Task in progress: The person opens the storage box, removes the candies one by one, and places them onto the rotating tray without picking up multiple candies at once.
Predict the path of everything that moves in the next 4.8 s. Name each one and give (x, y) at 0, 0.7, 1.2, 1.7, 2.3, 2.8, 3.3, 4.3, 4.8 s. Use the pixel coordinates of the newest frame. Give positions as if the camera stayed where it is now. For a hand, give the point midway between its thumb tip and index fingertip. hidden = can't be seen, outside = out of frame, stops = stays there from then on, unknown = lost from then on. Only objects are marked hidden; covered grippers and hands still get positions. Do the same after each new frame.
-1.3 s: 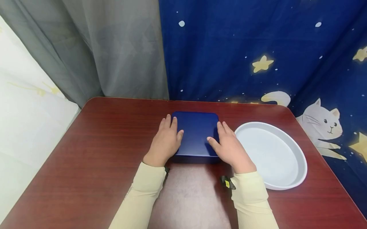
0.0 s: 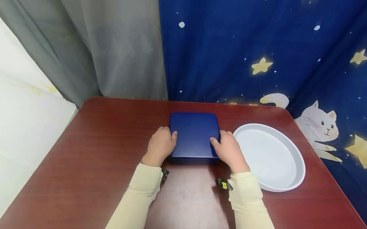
dark blue square lid: (194, 135) (195, 134) (197, 131) (198, 127) (199, 119) (202, 123) (198, 124) (176, 128) (157, 133)
left hand: (169, 133) (170, 131) (169, 129) (170, 123) (168, 115) (165, 114) (162, 116) (141, 118) (121, 122)
right hand: (214, 135) (215, 134) (218, 130) (219, 127) (222, 123) (226, 124) (229, 121) (203, 127) (183, 133)

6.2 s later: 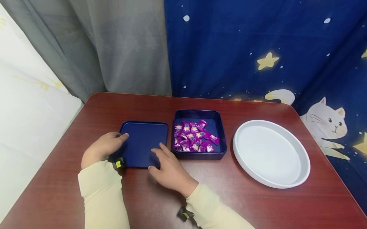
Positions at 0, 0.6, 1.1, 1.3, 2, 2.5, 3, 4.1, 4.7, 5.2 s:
dark blue square storage box: (199, 134) (199, 134) (200, 137) (200, 142) (202, 153) (202, 159) stops
purple wrapped candy: hidden hidden hidden hidden hidden (208, 147) (208, 148) (212, 143) (217, 138) (247, 132)
left hand: (120, 135) (157, 122) (172, 128) (174, 131) (177, 140) (179, 137) stops
right hand: (147, 158) (168, 158) (195, 142) (198, 140) (203, 136) (202, 146) (204, 150) (206, 144) (211, 139) (243, 132)

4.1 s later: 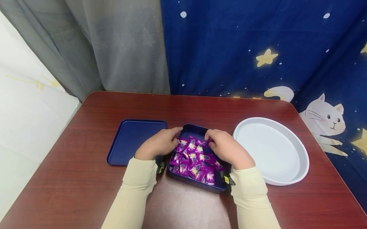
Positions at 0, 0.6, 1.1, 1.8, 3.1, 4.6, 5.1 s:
purple wrapped candy: (210, 141) (216, 136) (246, 130) (255, 135) hidden (255, 139) (255, 139)
right hand: (205, 142) (210, 137) (242, 130) (252, 135) (242, 128) (193, 147) (197, 151)

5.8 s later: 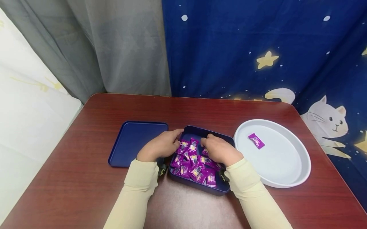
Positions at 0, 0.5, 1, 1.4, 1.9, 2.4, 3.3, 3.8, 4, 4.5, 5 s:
purple wrapped candy: (205, 152) (205, 150) (205, 150) (204, 148) (201, 145) (202, 141) (211, 135) (236, 130) (241, 132) (250, 137) (250, 141)
right hand: (201, 150) (203, 152) (202, 151) (199, 148) (197, 146) (198, 143) (208, 135) (234, 130) (239, 132) (247, 137) (247, 141)

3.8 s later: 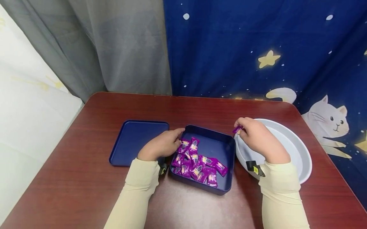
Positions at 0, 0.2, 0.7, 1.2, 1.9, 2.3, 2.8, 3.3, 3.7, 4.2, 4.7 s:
purple wrapped candy: (237, 130) (243, 132) (251, 137) (251, 141) (254, 146) stops
right hand: (235, 130) (241, 132) (248, 137) (248, 141) (248, 137) (243, 133) (230, 135) (207, 143) (201, 152) (198, 159) (201, 161)

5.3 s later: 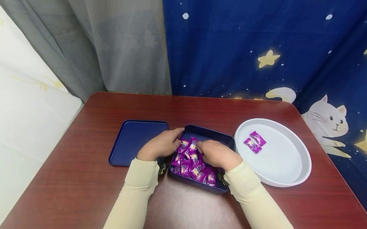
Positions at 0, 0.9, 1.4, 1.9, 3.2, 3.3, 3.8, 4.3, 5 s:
purple wrapped candy: (204, 157) (202, 152) (203, 149) (206, 147) (215, 143) (216, 143) (223, 138) (235, 136) (252, 136)
right hand: (199, 156) (197, 151) (199, 149) (203, 147) (212, 143) (214, 142) (221, 139) (233, 136) (250, 136)

